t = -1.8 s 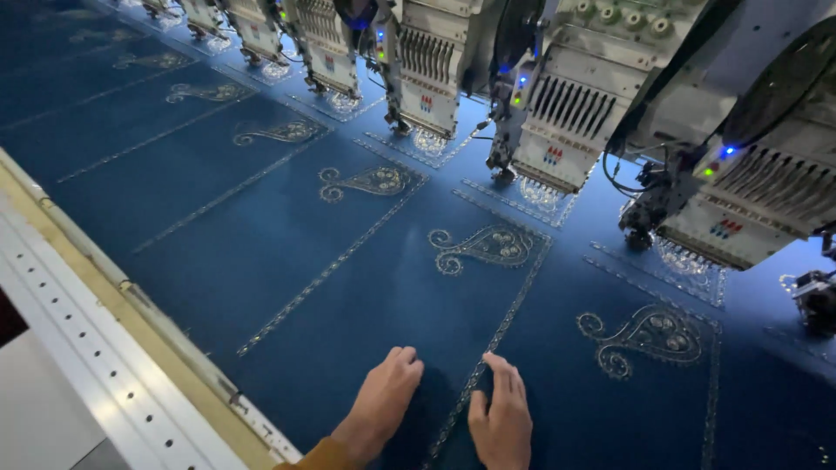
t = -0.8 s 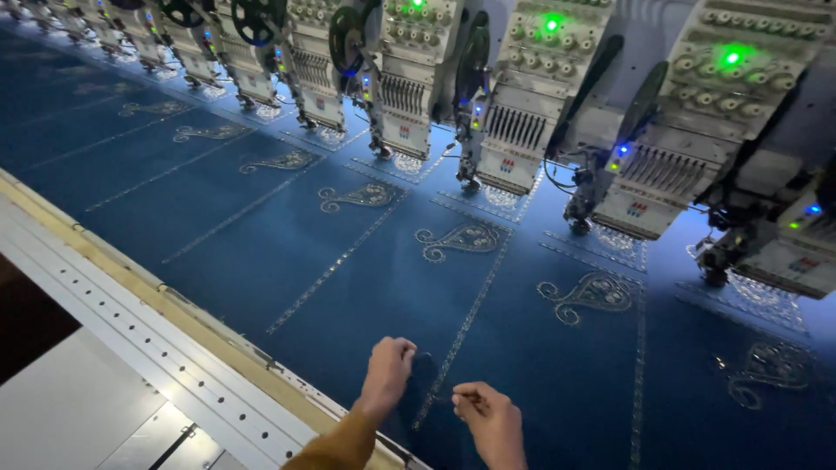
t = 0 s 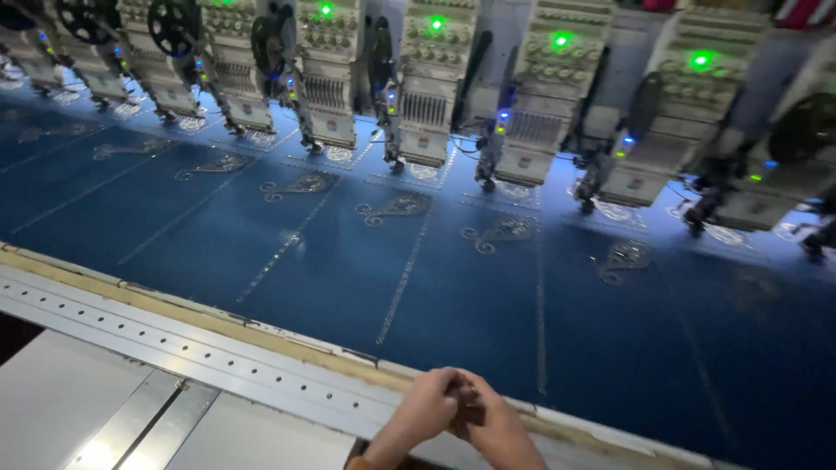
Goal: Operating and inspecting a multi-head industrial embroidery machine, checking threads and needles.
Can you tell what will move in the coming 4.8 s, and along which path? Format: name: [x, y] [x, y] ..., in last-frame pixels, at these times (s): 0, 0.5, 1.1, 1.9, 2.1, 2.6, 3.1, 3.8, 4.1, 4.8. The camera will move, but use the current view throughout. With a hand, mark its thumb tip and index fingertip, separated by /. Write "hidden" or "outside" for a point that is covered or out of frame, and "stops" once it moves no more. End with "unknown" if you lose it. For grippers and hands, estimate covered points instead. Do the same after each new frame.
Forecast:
left hand: [454, 393]/[462, 392] outside [502, 310]/[506, 303] [513, 230]/[503, 206] [513, 215]/[503, 199] [516, 213]/[501, 198] [512, 213]/[498, 196] [548, 219]/[533, 197] [563, 216]/[554, 196] [569, 221]/[557, 203]
right hand: [447, 417]/[455, 373] outside [543, 333]/[542, 326] [512, 245]/[521, 229] [513, 229]/[519, 215] [511, 222]/[522, 211] [509, 219]/[521, 208] [545, 220]/[560, 211] [564, 213]/[581, 207] [592, 199]/[592, 199]

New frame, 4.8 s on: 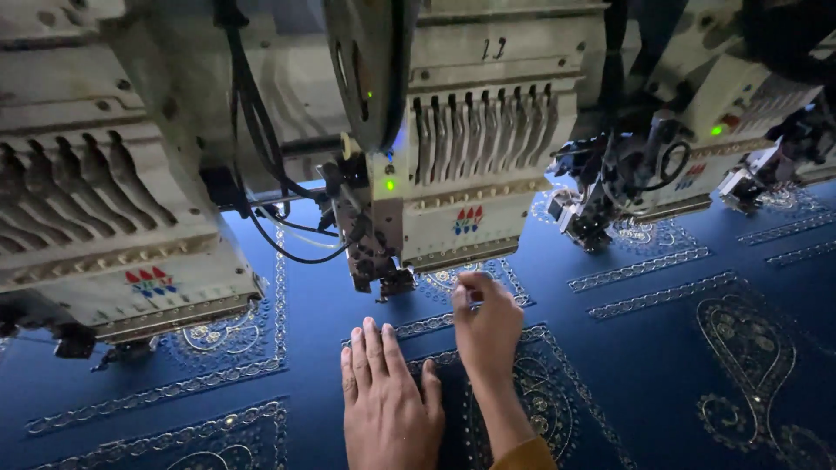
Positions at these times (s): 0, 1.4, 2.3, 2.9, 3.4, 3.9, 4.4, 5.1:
left hand: [430, 365]/[383, 326] [428, 355]/[391, 319] [463, 353]/[483, 364] [435, 350]/[454, 347] [411, 356]/[430, 348] [411, 380]/[421, 376] outside/[261, 459] outside
right hand: [458, 285]/[458, 280] [452, 284]/[479, 283] [450, 295]/[446, 315] [451, 267]/[452, 273] [461, 299]/[452, 293] [428, 387]/[454, 331] [349, 434]/[409, 370] outside/[190, 390]

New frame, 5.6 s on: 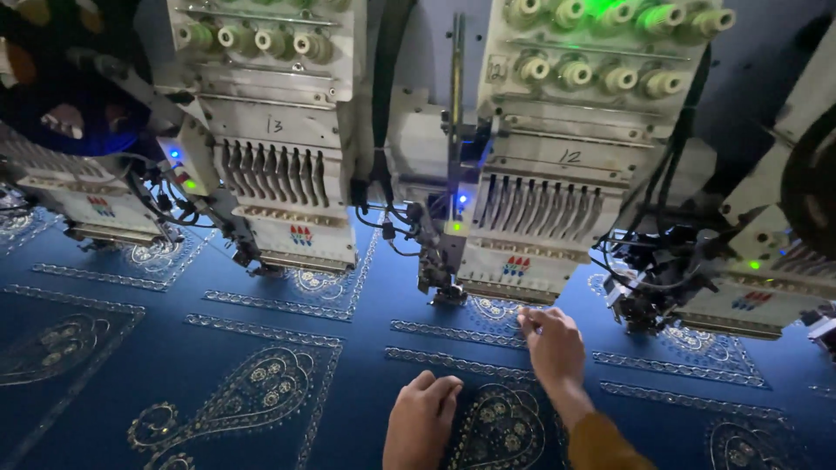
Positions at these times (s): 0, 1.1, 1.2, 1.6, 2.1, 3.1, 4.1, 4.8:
thin thread end: hidden hidden hidden hidden [539, 317] [529, 311] [523, 323] [525, 312]
left hand: [455, 390]/[458, 380] [449, 388]/[454, 382] [448, 389]/[452, 383] [450, 388]/[454, 386] [446, 389]/[450, 385] [463, 361]/[467, 359] [475, 357]/[479, 354] [473, 353]/[477, 352]
right hand: [522, 318]/[523, 312] [505, 316]/[510, 319] [506, 318]/[511, 325] [512, 321]/[519, 321] [536, 322]/[538, 327] [531, 310]/[529, 317] [529, 326]/[529, 325] [530, 311]/[541, 312]

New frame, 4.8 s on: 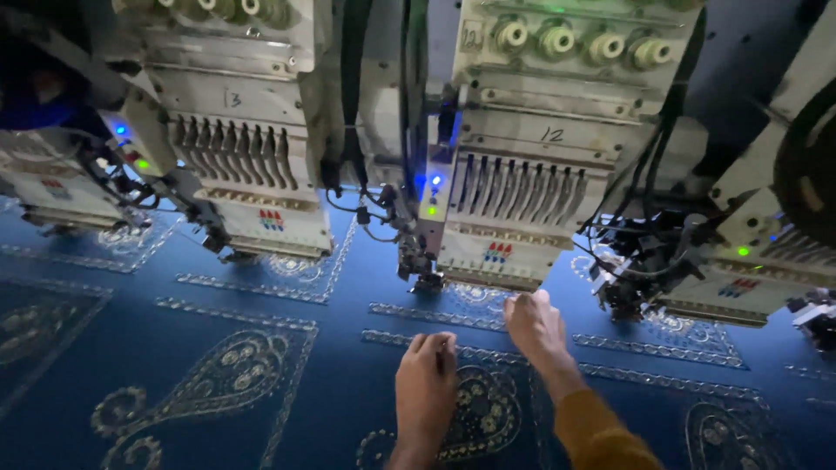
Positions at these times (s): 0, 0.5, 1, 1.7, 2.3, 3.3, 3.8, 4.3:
thin thread end: [508, 299] [514, 296] [509, 299] [477, 356] [474, 442] [498, 358] hidden hidden
left hand: [450, 342]/[455, 340] [449, 344]/[454, 341] [448, 346]/[454, 343] [446, 344]/[451, 346] [464, 437]/[468, 444] [485, 347]/[490, 352] [525, 391]/[535, 403] [499, 370]/[503, 380]
right hand: [513, 298]/[525, 300] [511, 295]/[512, 302] [511, 296]/[512, 299] [488, 357]/[486, 357] [465, 439]/[471, 426] [513, 365]/[505, 370] [529, 314]/[524, 313] [538, 291]/[547, 296]

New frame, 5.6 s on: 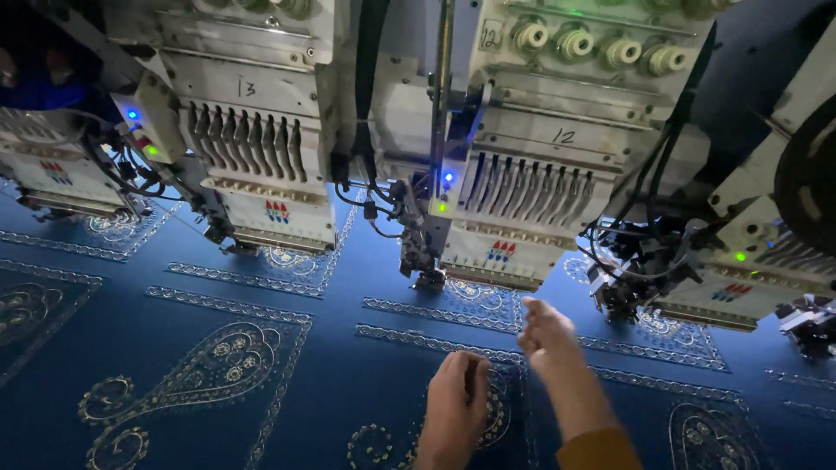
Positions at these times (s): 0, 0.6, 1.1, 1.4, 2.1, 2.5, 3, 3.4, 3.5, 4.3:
left hand: [488, 364]/[491, 371] [486, 361]/[488, 369] [484, 360]/[488, 365] [485, 360]/[490, 366] [295, 442]/[303, 459] outside [261, 419]/[280, 381] [277, 239]/[291, 243] [286, 244]/[298, 240] [267, 270]/[284, 280]
right hand: [526, 300]/[533, 308] [540, 291]/[557, 295] [527, 293]/[517, 298] [533, 293]/[527, 296] [355, 460]/[340, 435] [385, 469]/[366, 456] [268, 246]/[279, 237] [327, 318]/[323, 318] [347, 343]/[343, 332] [298, 262]/[299, 261]

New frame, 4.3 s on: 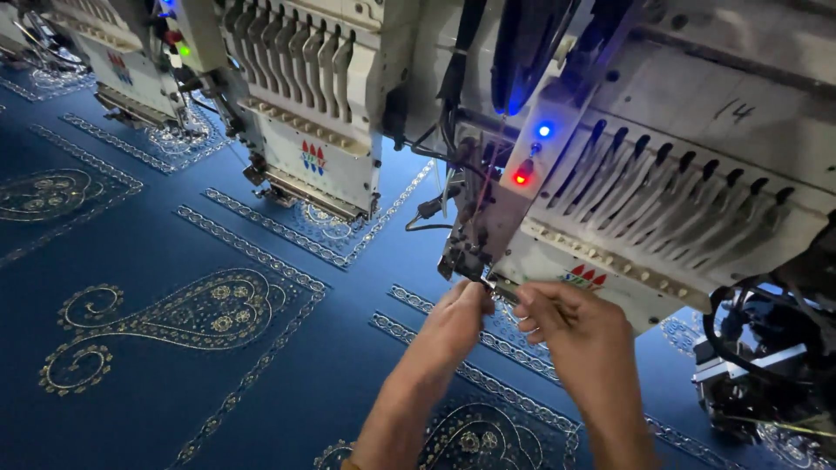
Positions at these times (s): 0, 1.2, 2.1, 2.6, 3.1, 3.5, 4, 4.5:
thin embroidery needle thread: [494, 283] [500, 287] [493, 363] [491, 373] [484, 336] [488, 331] [489, 329] [482, 317]
left hand: [481, 293]/[492, 310] [496, 295]/[497, 306] [491, 364]/[484, 377] [494, 357]/[487, 359] [474, 331]/[474, 341] [481, 299]/[475, 357] [485, 318]/[481, 335] [471, 318]/[479, 313]
right hand: [527, 295]/[518, 291] [525, 292]/[524, 286] [510, 379]/[495, 373] [486, 392]/[485, 327] [495, 348]/[485, 345] [501, 342]/[492, 336] [499, 343]/[491, 334] [496, 333]/[488, 329]

